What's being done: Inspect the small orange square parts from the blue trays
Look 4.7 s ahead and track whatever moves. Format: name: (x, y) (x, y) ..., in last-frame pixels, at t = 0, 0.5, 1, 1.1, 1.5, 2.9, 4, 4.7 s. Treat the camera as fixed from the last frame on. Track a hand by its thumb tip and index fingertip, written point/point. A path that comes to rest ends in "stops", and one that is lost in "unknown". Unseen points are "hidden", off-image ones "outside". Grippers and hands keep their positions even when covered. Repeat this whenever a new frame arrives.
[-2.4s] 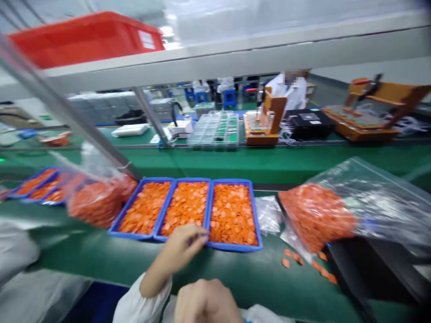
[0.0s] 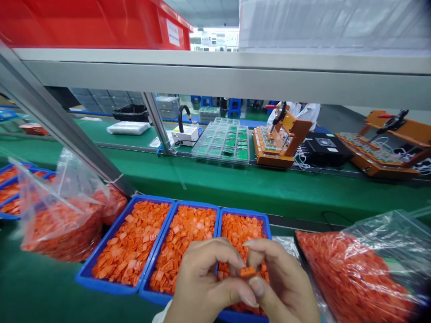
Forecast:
small orange square part: (249, 272) (248, 259) (250, 261) (249, 262) (249, 264) hidden hidden hidden
left hand: (268, 303)/(242, 274) (241, 252)/(242, 273) (242, 250)/(241, 275) (240, 250)/(238, 276) (242, 254)/(241, 277) (194, 226)/(191, 238) (184, 232)/(187, 230) (198, 244)/(201, 246)
right hand: (251, 276)/(243, 252) (251, 261)/(252, 278) (255, 261)/(257, 282) (254, 263)/(256, 283) (252, 262)/(253, 284) (229, 257)/(231, 275) (226, 260)/(231, 279) (203, 253)/(200, 254)

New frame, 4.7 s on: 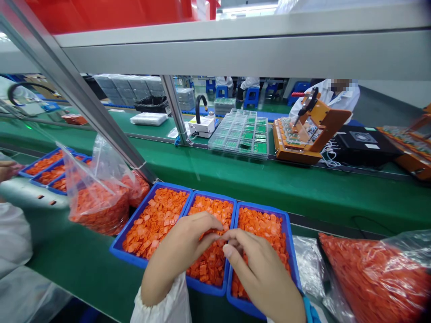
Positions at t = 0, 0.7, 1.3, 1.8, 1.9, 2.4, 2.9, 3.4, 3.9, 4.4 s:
small orange square part: hidden (223, 246) (228, 245) (227, 246) (227, 246) (229, 256) (228, 256) (224, 253) hidden hidden
left hand: (218, 235)/(222, 237) (216, 245)/(225, 247) (227, 247)/(228, 240) (229, 244)/(236, 237) (229, 244)/(236, 240) (234, 259)/(231, 249) (235, 262)/(230, 250) (231, 258)/(226, 247) (209, 235)/(206, 224) (230, 286)/(227, 258)
right hand: (225, 244)/(220, 245) (222, 249)/(232, 267) (232, 241)/(232, 273) (231, 240)/(233, 271) (232, 239)/(234, 270) (234, 252)/(230, 278) (233, 255)/(223, 278) (229, 253)/(227, 280) (239, 250)/(225, 251) (215, 262)/(208, 257)

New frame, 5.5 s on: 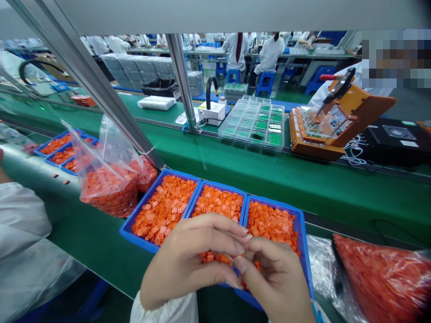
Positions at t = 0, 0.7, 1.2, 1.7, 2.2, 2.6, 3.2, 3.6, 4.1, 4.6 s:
small orange square part: hidden (241, 256) (239, 257) (241, 264) (239, 264) (238, 265) (241, 264) (237, 275) (235, 246) (239, 254)
left hand: (248, 290)/(247, 258) (243, 268)/(250, 245) (240, 267)/(251, 249) (243, 281)/(252, 257) (242, 275)/(251, 258) (241, 281)/(247, 261) (227, 233)/(233, 210) (237, 269)/(246, 275) (240, 255)/(243, 250) (244, 261)/(249, 251)
right hand: (236, 253)/(235, 269) (242, 257)/(242, 278) (243, 263)/(238, 285) (244, 261)/(247, 292) (247, 260)/(251, 292) (245, 260)/(254, 294) (246, 256)/(253, 289) (242, 260)/(242, 289) (236, 249)/(238, 266) (240, 254)/(250, 278)

